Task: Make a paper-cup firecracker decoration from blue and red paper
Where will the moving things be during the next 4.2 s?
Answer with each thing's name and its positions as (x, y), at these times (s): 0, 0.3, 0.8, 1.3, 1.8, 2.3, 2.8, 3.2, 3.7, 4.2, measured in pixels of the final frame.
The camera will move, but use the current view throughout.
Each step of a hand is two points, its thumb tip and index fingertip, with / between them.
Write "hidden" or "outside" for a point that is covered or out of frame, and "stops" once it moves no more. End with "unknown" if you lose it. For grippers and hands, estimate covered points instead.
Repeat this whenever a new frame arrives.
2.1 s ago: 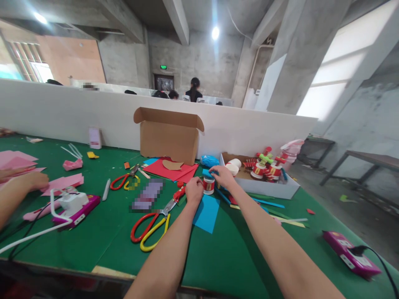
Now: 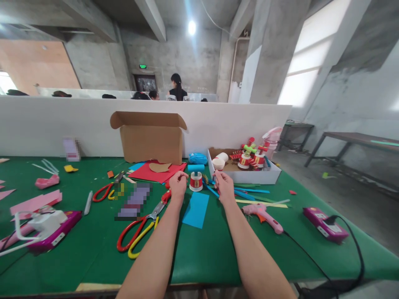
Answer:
left hand: (185, 176)/(189, 177) (207, 175)/(207, 181) (211, 187)/(207, 189) (215, 236)/(214, 236) (201, 174)/(198, 177) (204, 178)/(201, 181) (202, 183)/(199, 185) (201, 183)/(198, 186) (205, 186)/(204, 179) (206, 187)/(204, 185)
right hand: (215, 169)/(213, 176) (209, 172)/(208, 179) (215, 171)/(214, 178) (223, 167)/(219, 173) (208, 175)/(205, 185) (215, 172)/(214, 175) (199, 184)/(201, 188) (200, 184)/(201, 187) (205, 178)/(202, 181) (200, 179)/(198, 181)

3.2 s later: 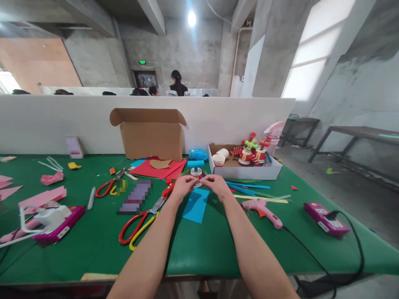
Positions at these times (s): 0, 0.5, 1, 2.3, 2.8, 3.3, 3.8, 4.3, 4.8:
left hand: (201, 179)/(198, 182) (204, 182)/(204, 175) (206, 182)/(203, 180) (197, 174)/(199, 177) (197, 174)/(198, 178) (196, 174)/(197, 178) (194, 183)/(197, 185) stops
right hand: (199, 180)/(200, 182) (204, 173)/(201, 177) (200, 175)/(198, 177) (207, 167)/(200, 170) (221, 160)/(206, 168) (220, 161)/(209, 170) (202, 185)/(202, 187) (203, 185)/(202, 187) (207, 174)/(208, 179)

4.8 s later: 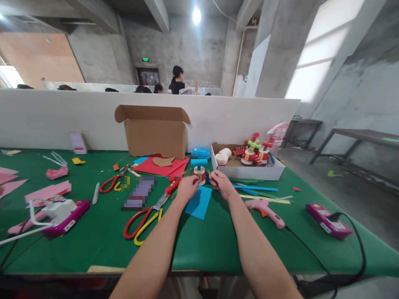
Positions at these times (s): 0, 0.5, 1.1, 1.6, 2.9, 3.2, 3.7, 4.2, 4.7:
blue paper sheet: (199, 202) (201, 199) (158, 151) (158, 169) stops
left hand: (198, 181)/(201, 184) (197, 216)/(201, 213) (154, 152)/(153, 150) (175, 148)/(174, 152) (202, 177)/(205, 179) (206, 176)/(206, 176) (185, 219)/(195, 216) (190, 219)/(207, 210) (204, 198)/(212, 189)
right hand: (210, 173)/(212, 178) (221, 168)/(224, 173) (204, 175)/(208, 179) (188, 206)/(194, 206) (209, 172)/(209, 177) (209, 171)/(207, 177) (211, 170)/(210, 171) (215, 168)/(212, 173) (215, 169)/(212, 175)

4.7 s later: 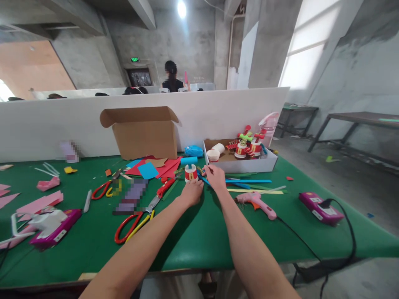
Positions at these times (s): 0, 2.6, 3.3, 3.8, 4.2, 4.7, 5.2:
left hand: (197, 196)/(205, 186) (162, 216)/(176, 222) (199, 181)/(203, 181) (193, 181)/(198, 182) (180, 180)/(183, 180) (183, 182)/(185, 180) (186, 181)/(186, 182)
right hand: (205, 166)/(202, 172) (194, 179)/(194, 185) unknown

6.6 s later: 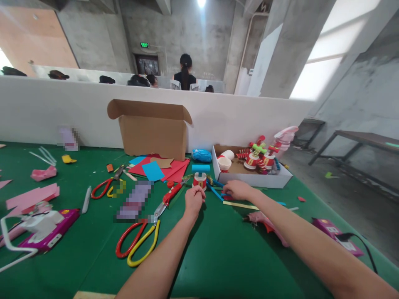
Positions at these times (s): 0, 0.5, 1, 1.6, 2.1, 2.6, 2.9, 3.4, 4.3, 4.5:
bunch of long blue paper strips: (256, 199) (245, 199) (233, 196) (237, 198) (239, 189) (239, 191) (236, 190) (236, 195) (236, 184) (239, 185)
pale yellow paper strip: (249, 207) (249, 207) (249, 207) (251, 208) (247, 194) (262, 206) stops
left hand: (201, 195)/(205, 196) (202, 195)/(205, 197) (203, 197)/(206, 199) (203, 198)/(207, 199) (203, 198)/(207, 199) (203, 199)/(208, 200) (204, 200)/(208, 201) stops
right hand: (230, 193)/(225, 196) (242, 185)/(238, 186) (248, 202)/(243, 199) (251, 210)/(243, 198) (249, 191)/(243, 191) (251, 188)/(248, 187) (254, 188)/(247, 182) (253, 207)/(249, 199) (255, 191)/(248, 186) (258, 193)/(254, 186)

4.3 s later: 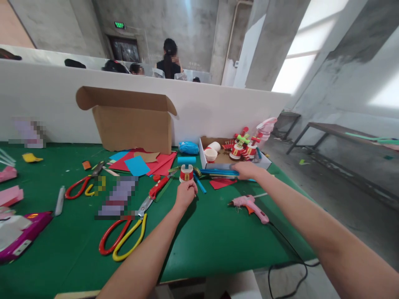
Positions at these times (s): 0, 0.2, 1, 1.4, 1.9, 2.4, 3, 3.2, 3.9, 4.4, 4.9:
bunch of long blue paper strips: (223, 173) (225, 174) (224, 176) (222, 176) (231, 173) (226, 176) (234, 179) (234, 179) (233, 178) (246, 175) (246, 175)
right hand: (239, 177)/(233, 173) (242, 180)/(238, 174) (226, 182)/(225, 174) (227, 175)/(226, 178) (247, 172)/(246, 174) (229, 178)/(229, 178) (249, 170)/(247, 172) (258, 175)/(255, 173) (250, 181)/(248, 181) (207, 189)/(211, 188) (219, 180)/(219, 182)

